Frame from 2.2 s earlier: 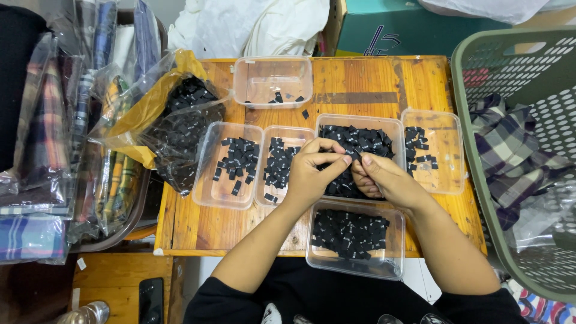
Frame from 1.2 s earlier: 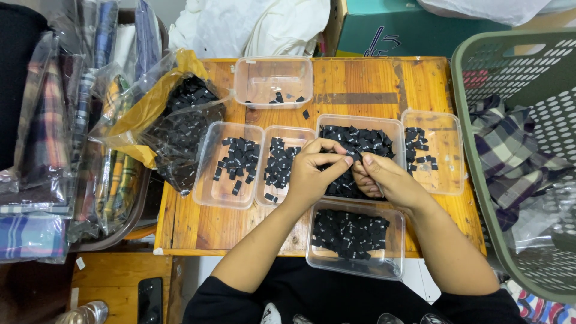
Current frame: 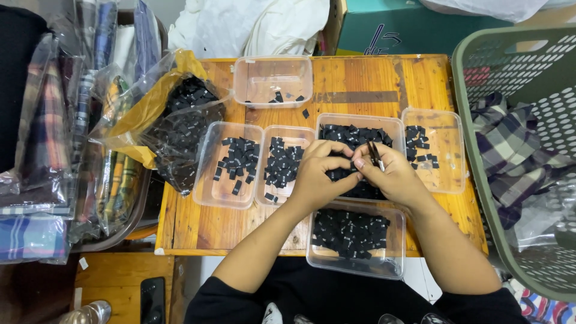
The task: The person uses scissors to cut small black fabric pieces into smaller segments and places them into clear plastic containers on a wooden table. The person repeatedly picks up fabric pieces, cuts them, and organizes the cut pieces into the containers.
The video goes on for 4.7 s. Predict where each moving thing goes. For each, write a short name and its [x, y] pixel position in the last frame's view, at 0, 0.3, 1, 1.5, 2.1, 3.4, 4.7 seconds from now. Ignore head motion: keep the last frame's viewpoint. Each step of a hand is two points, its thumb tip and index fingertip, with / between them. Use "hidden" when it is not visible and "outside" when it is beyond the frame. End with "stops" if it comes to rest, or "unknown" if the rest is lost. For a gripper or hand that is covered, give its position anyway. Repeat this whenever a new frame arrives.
left hand: [359, 175]/[354, 170] [356, 168]/[353, 165] [354, 163]/[352, 160] [351, 163]/[349, 161] [347, 157]/[347, 153] stops
right hand: [354, 157]/[351, 157] [356, 157]/[352, 151] [350, 163]/[351, 160] [361, 157]/[359, 154] [383, 141]/[357, 162] [371, 146]/[367, 170] [370, 147]/[367, 170]

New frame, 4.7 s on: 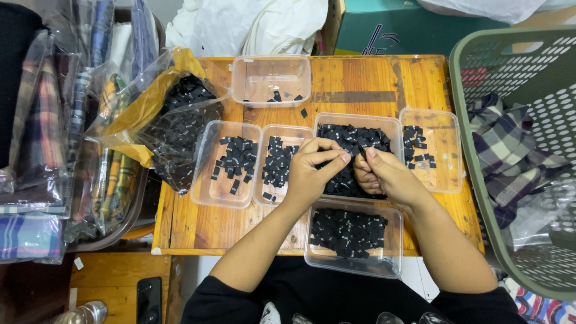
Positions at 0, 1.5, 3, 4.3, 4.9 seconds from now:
small black thread snips: [367, 161] [390, 156] [384, 163] [361, 169] [360, 169]
left hand: [348, 158]/[348, 154] [286, 147]/[284, 143] [340, 155]/[349, 162] [347, 163]/[341, 168] [346, 163]/[344, 167]
right hand: [369, 146]/[366, 170] [395, 146]/[379, 164] [359, 156]/[357, 160] [364, 157]/[351, 179] [363, 155]/[357, 180]

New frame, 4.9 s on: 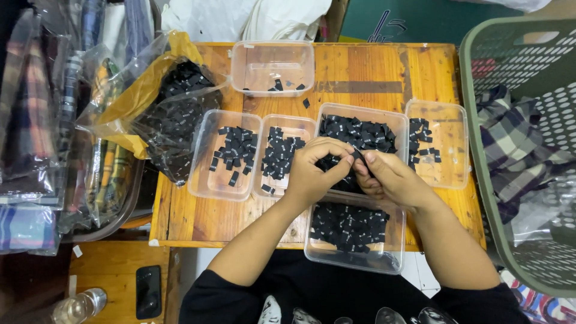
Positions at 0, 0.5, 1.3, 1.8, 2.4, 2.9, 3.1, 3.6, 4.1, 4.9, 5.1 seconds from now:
small black thread snips: [364, 164] [382, 152] [382, 149] [379, 150] [376, 149] [375, 153] [371, 155] [363, 167] [363, 169] stops
small black fabric label: [355, 155] [358, 154] [348, 146] [354, 152] [342, 146] [358, 156] [354, 160] [352, 163] [353, 166] stops
left hand: [350, 158]/[348, 162] [352, 156]/[353, 156] [346, 149]/[346, 148] [350, 155]/[350, 149] [340, 145]/[342, 148] [355, 156]/[354, 154] [351, 156]/[351, 158] [355, 165]/[347, 170] [356, 169]/[346, 175] stops
right hand: [368, 150]/[361, 175] [360, 161]/[358, 150] [364, 158]/[362, 154] [362, 161]/[361, 157] [365, 158]/[361, 159] [363, 158]/[359, 159] [362, 160]/[354, 163] [366, 154]/[353, 178] [365, 154]/[359, 183] [361, 155]/[365, 184] [359, 156]/[365, 184]

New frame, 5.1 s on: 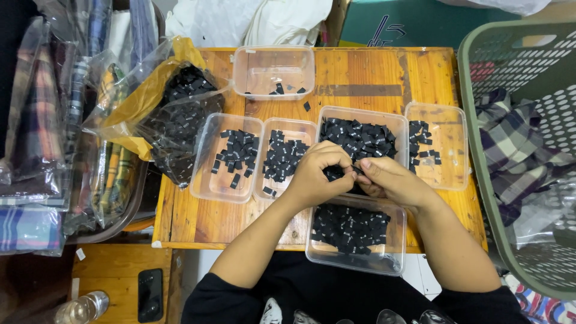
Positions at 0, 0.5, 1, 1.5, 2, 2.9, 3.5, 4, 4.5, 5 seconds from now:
small black thread snips: [361, 172] [376, 161] [415, 146] [412, 139] [402, 147] [383, 160] [389, 160] [391, 161] [395, 150] [400, 149]
small black fabric label: [355, 169] [346, 161] [326, 144] hidden hidden hidden hidden hidden hidden hidden
left hand: [358, 172]/[348, 178] [345, 160]/[345, 167] [327, 143]/[330, 147] [240, 136]/[234, 138] [330, 156]/[332, 155] [351, 168]/[350, 166] [349, 166]/[350, 163] stops
right hand: [359, 156]/[366, 185] [382, 147]/[376, 177] [426, 129]/[404, 158] [422, 128]/[399, 147] [361, 167]/[359, 155] [363, 160]/[360, 153] [365, 158]/[364, 158] [365, 155]/[366, 156] [375, 147]/[370, 149] [374, 146]/[373, 146]

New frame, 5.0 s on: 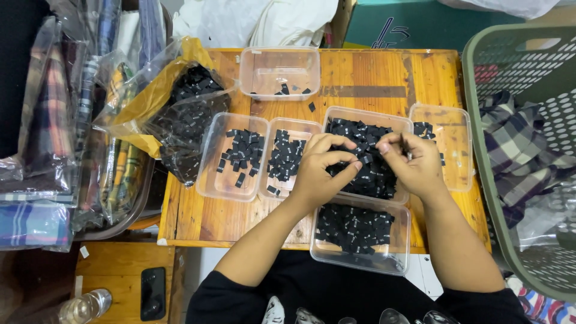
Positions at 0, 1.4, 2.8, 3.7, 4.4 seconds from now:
small black thread snips: [405, 149] [371, 168] stops
right hand: [379, 146]/[379, 147] [375, 155]/[370, 183] stops

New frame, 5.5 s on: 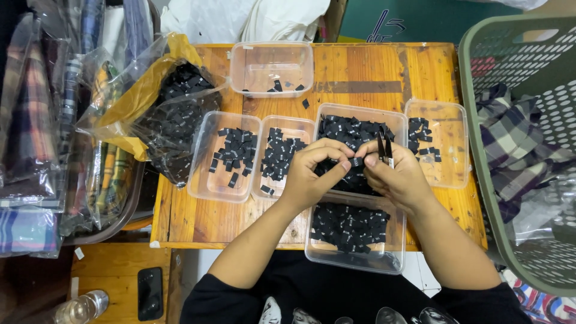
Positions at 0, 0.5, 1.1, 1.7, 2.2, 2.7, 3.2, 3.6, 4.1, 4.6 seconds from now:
small black thread snips: [385, 148] [386, 147] [369, 166] [367, 166] [366, 166] [377, 155] [388, 147] [383, 149] [382, 146] [381, 152]
right hand: [365, 157]/[359, 154] [367, 154]/[363, 156] [368, 147]/[361, 178] [365, 148]/[364, 179] [365, 148]/[367, 179] [379, 141]/[361, 162] [366, 151]/[365, 149] [362, 156]/[361, 153] [366, 149]/[360, 154] [358, 158]/[357, 158]

